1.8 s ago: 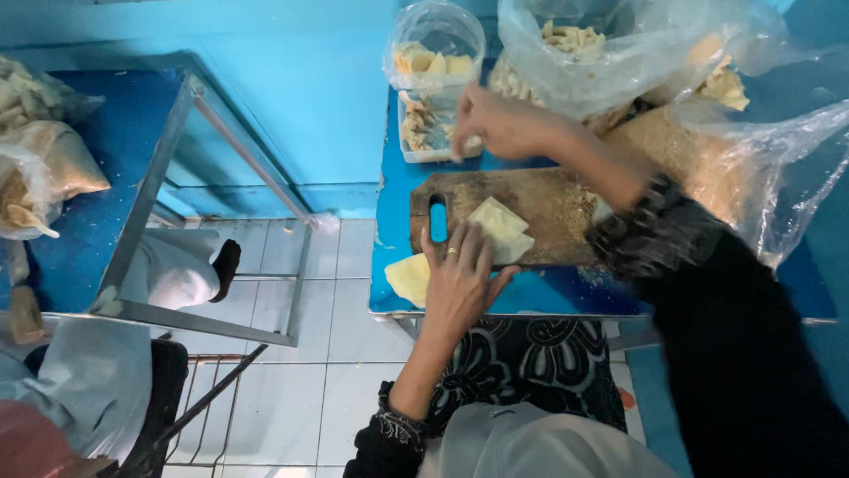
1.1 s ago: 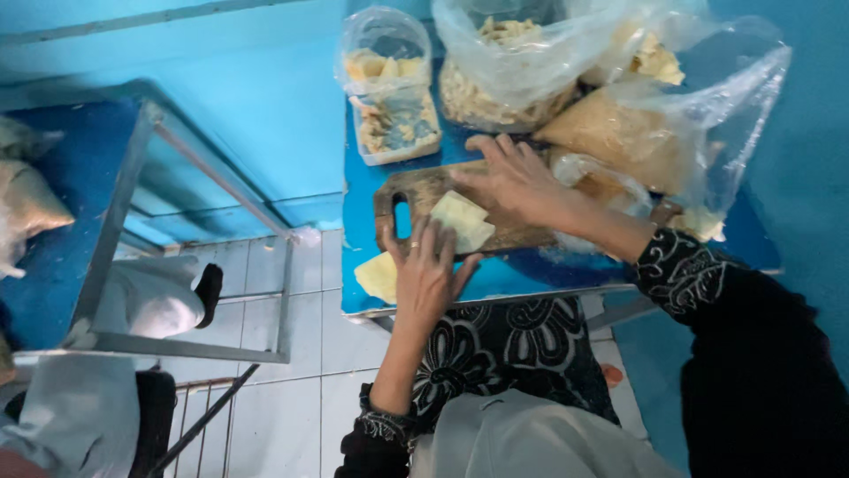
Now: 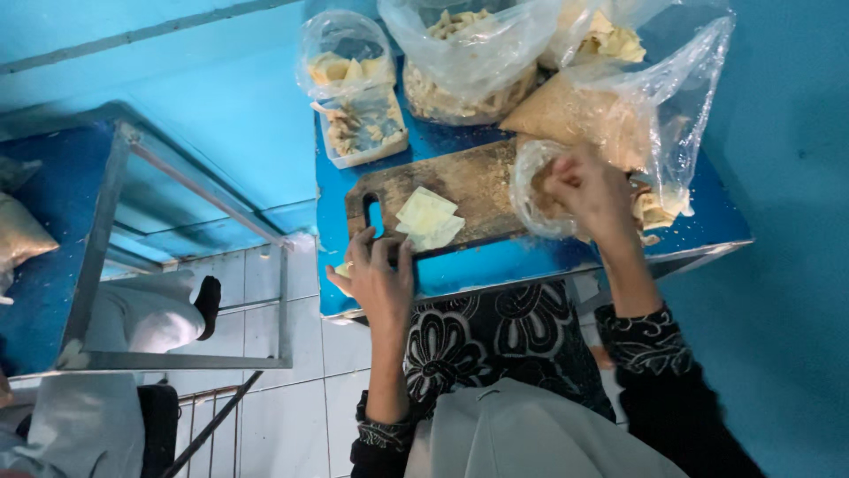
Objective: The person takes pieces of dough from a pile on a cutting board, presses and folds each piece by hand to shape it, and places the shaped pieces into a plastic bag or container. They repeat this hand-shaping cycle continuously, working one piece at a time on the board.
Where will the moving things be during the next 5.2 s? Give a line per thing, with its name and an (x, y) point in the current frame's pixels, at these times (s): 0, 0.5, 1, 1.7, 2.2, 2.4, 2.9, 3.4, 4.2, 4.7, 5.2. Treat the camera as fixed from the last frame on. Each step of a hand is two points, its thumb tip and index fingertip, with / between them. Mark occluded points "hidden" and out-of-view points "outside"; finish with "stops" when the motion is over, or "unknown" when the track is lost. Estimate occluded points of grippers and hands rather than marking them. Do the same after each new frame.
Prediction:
pale yellow dough wrapper: (435, 234) (420, 238) (435, 237) (433, 237) (427, 234) (429, 230) (427, 229) (427, 219) stops
left hand: (407, 245)/(395, 244) (416, 243)/(408, 244) (423, 235)/(418, 234) (429, 236)/(428, 230) (431, 237)/(425, 234) (431, 234)/(423, 232) (428, 239)/(419, 235) (425, 220)/(415, 217) stops
right hand: (545, 183)/(560, 169) (439, 242)/(428, 229) (457, 221)/(466, 212) (450, 235)/(445, 225) (450, 239)/(448, 223) (445, 223)/(449, 213) (448, 233)/(448, 220) (440, 216)/(440, 205) (442, 217)/(444, 207) (450, 220)/(446, 211) (442, 219)/(445, 202)

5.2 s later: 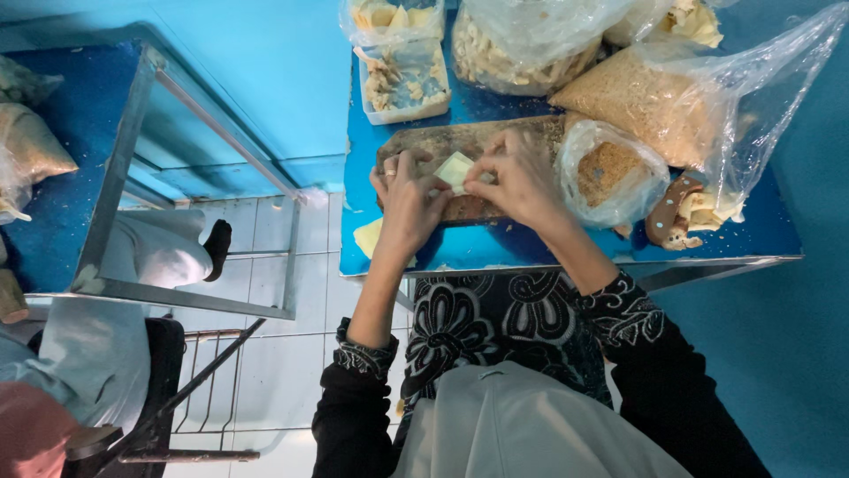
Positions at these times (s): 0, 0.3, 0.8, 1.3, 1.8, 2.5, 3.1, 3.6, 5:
pale yellow dough wrapper: (458, 190) (458, 189) (458, 193) (459, 193) (466, 205) (466, 201) (480, 203) (463, 210) (466, 208)
left hand: (450, 197)/(445, 189) (449, 199)/(438, 175) (450, 198)/(445, 183) (451, 201)/(450, 185) (454, 209)/(453, 204) (455, 180)/(449, 156) (446, 165)/(442, 147) (427, 177)/(424, 167) (451, 226)/(449, 221)
right hand: (468, 192)/(474, 175) (469, 194)/(479, 162) (470, 199)/(475, 184) (469, 197)/(468, 169) (477, 207)/(474, 183) (478, 208)/(475, 182) (487, 211)/(490, 184) (472, 215)/(470, 189) (477, 224)/(481, 205)

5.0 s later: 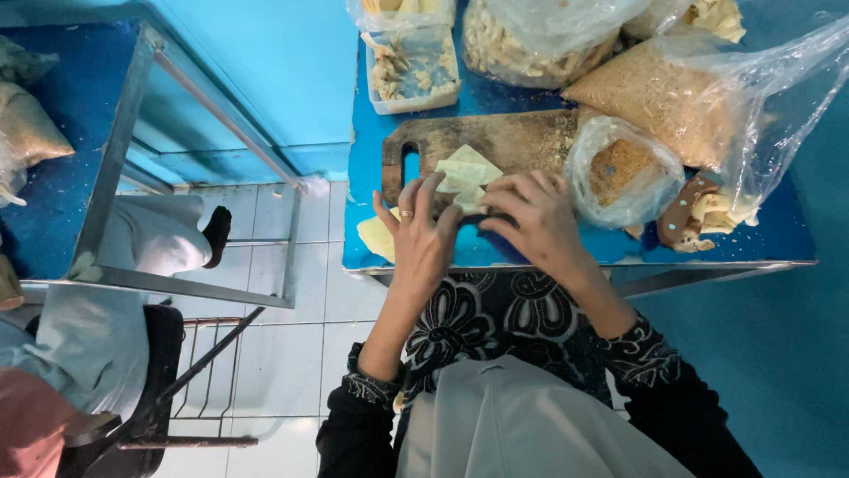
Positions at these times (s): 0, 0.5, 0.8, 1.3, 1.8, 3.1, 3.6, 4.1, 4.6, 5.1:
left hand: (455, 221)/(453, 216) (458, 207)/(448, 198) (459, 213)/(453, 205) (460, 200)/(450, 193) (448, 186)/(445, 171) (437, 190)/(431, 171) (432, 181)/(430, 174) (436, 189)/(433, 179) (449, 164)/(443, 147) (441, 188)/(444, 163)
right hand: (482, 220)/(487, 201) (482, 206)/(489, 196) (484, 213)/(490, 200) (481, 196)/(491, 183) (479, 210)/(480, 192) unknown

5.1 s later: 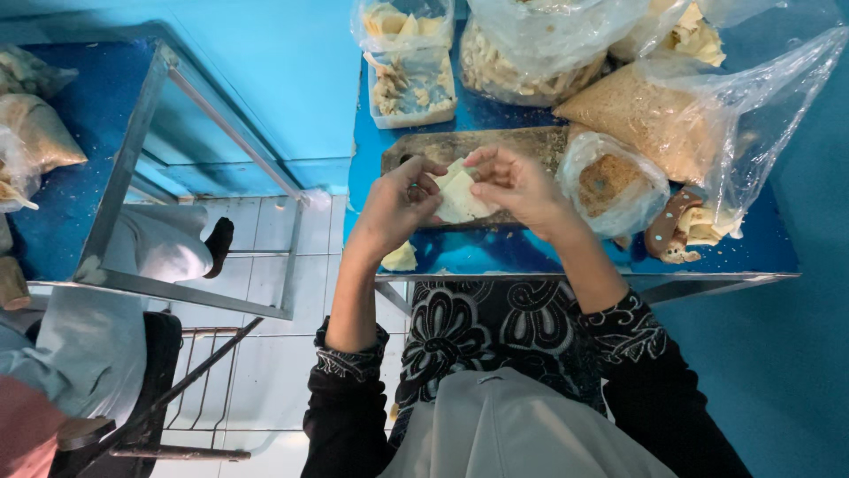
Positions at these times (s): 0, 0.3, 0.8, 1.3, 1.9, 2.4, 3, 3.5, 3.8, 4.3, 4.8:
pale yellow dough wrapper: (459, 193) (454, 196) (447, 204) (451, 205) (453, 201) (458, 197) (458, 202) (457, 204) (455, 212) (454, 208) (454, 204)
left hand: (438, 199)/(441, 175) (429, 192)/(433, 177) (420, 194)/(423, 188) (424, 202)/(424, 191) (432, 203)/(432, 192) (445, 196)/(448, 181) (440, 203)/(445, 177) (445, 208)/(444, 196) (446, 218)/(445, 210) (444, 211)/(443, 206) (443, 210)/(441, 203)
right hand: (473, 192)/(469, 166) (472, 190)/(475, 164) (583, 197)/(587, 178) (573, 171)/(590, 160) (465, 201)/(473, 192) (473, 204)/(482, 197) (475, 201)/(482, 188) (473, 203)/(481, 190) (466, 211)/(463, 199) (464, 219)/(465, 198) (466, 207)/(467, 199)

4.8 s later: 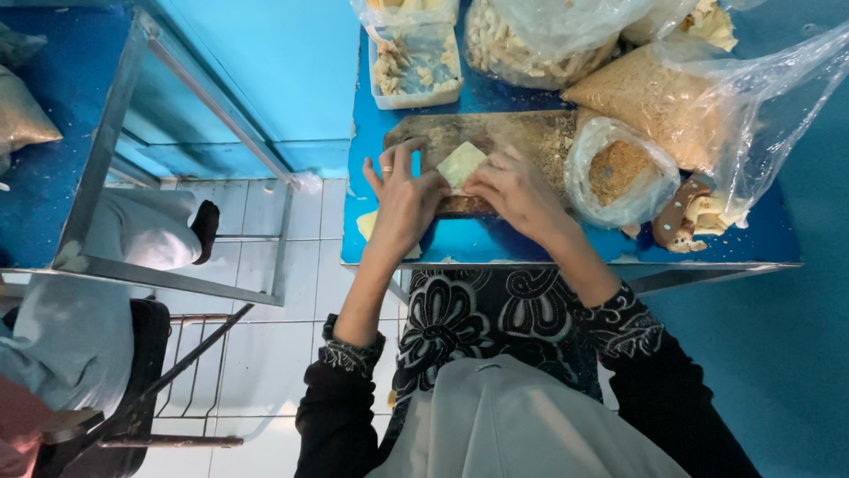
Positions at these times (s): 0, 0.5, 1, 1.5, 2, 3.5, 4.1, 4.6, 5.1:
pale yellow dough wrapper: (456, 190) (462, 191) (459, 193) (459, 196) (460, 192) (459, 182) (465, 175) (462, 159) hidden
left hand: (444, 196)/(442, 189) (449, 207)/(446, 201) (446, 205)/(446, 202) (456, 210)/(450, 195) (450, 198)/(450, 195) (446, 180)/(442, 173) (431, 176)/(429, 165) (434, 172)/(428, 156) (437, 163)/(427, 148)
right hand: (467, 193)/(468, 185) (480, 202)/(479, 185) (480, 205)/(477, 182) (474, 199)/(473, 187) (471, 200)/(471, 191) (466, 181)/(471, 173) (462, 150)/(472, 147) (469, 163)/(464, 155) outside

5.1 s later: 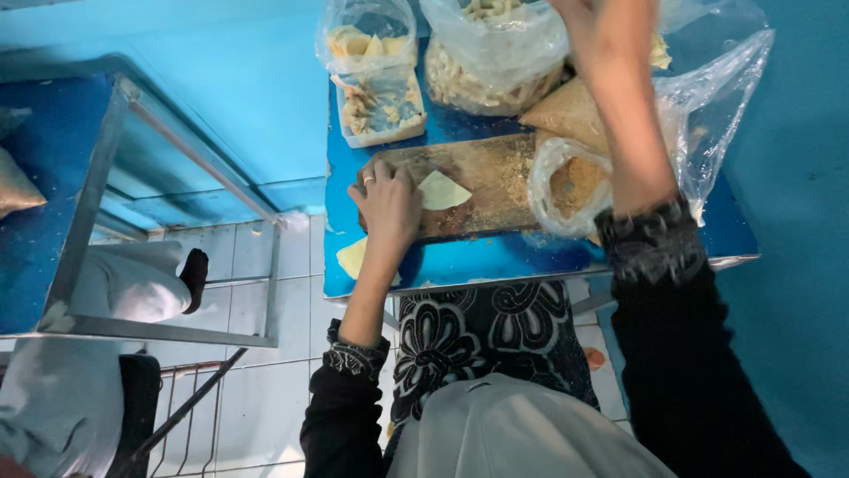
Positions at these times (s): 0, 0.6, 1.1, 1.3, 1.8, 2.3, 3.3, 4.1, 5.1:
pale yellow dough wrapper: (442, 193) (442, 193) (431, 190) (427, 195) (447, 188) (441, 184) (438, 182) (439, 178) (429, 165)
left hand: (414, 192)/(404, 178) (412, 198)/(401, 188) (415, 192)/(416, 183) (417, 193)/(417, 183) (434, 182)/(436, 172) (432, 192)/(435, 172) (432, 193)/(434, 180) (431, 184)/(428, 177) (425, 163)/(423, 141)
right hand: outside (557, 200)/(563, 192) (448, 192)/(444, 183) (442, 193)/(438, 185) (466, 189)/(473, 182) (461, 186)/(461, 170) (448, 195)/(454, 183) (451, 186)/(456, 176) (444, 164)/(448, 152)

